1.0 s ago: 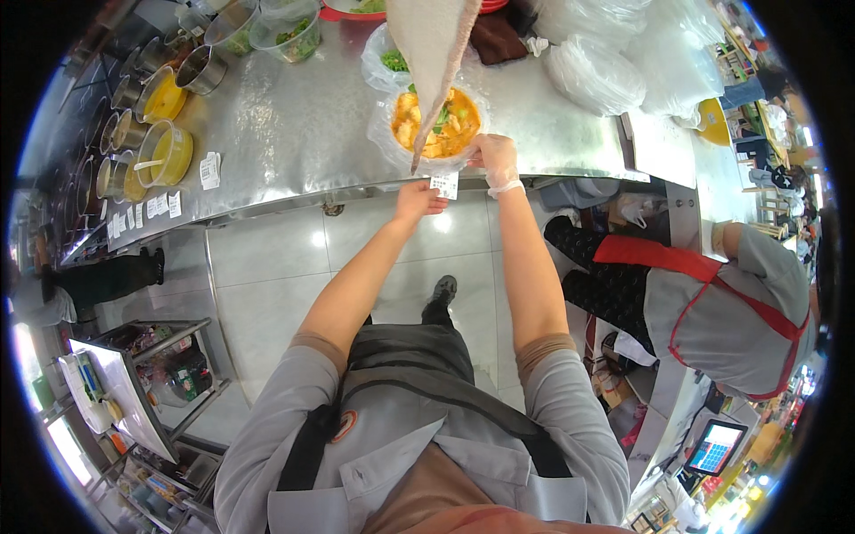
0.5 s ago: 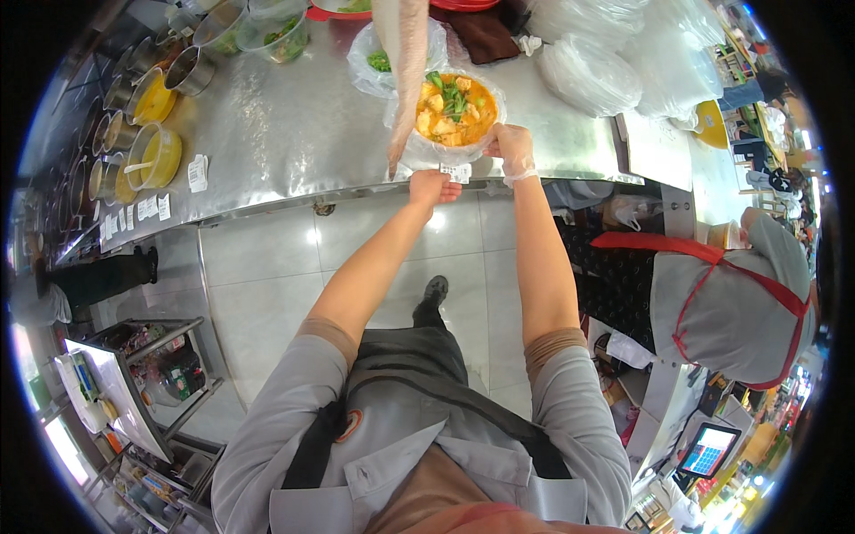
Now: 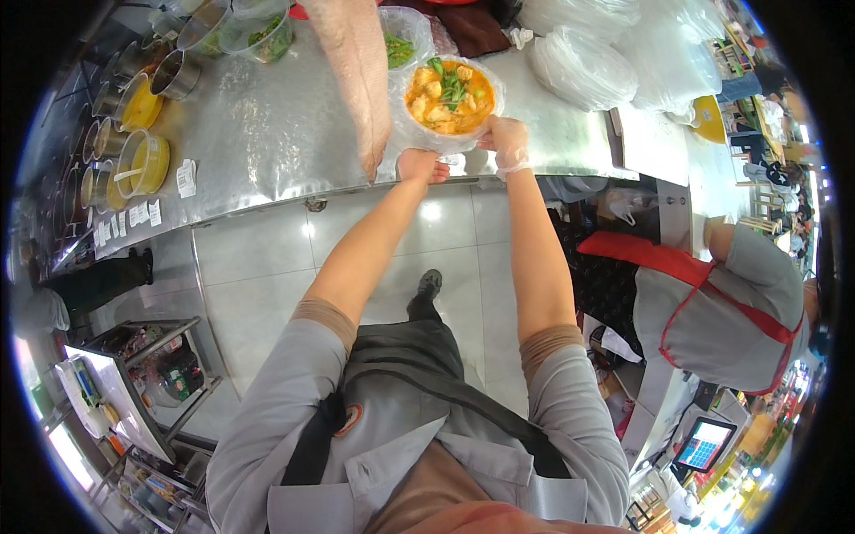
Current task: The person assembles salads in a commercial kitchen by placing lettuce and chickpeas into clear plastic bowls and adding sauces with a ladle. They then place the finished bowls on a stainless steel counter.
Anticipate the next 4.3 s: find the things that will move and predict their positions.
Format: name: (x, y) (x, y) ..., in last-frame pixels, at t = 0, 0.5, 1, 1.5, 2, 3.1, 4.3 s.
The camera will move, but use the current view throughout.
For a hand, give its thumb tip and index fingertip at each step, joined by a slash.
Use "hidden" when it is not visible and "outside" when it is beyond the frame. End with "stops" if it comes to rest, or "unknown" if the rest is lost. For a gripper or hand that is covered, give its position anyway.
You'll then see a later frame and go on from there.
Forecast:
clear plastic bowl of orange soup: (450, 97) (459, 106) hidden hidden hidden (431, 110) (431, 110)
plastic-lined bowl of chopped greens: (397, 45) (397, 45) (307, 55) (288, 63) (299, 64) (306, 59) (285, 76)
left hand: (438, 152)/(441, 160) (374, 103)/(377, 114) (309, 74)/(310, 80) (295, 99)/(299, 112) (238, 309)/(240, 313) (247, 385)/(250, 386) (194, 394)/(197, 395)
right hand: (489, 120)/(482, 126) (488, 126)/(482, 134) (465, 220)/(456, 222) (463, 173)/(450, 173) (300, 152)/(301, 156) (278, 98)/(289, 88) (287, 422)/(291, 418)

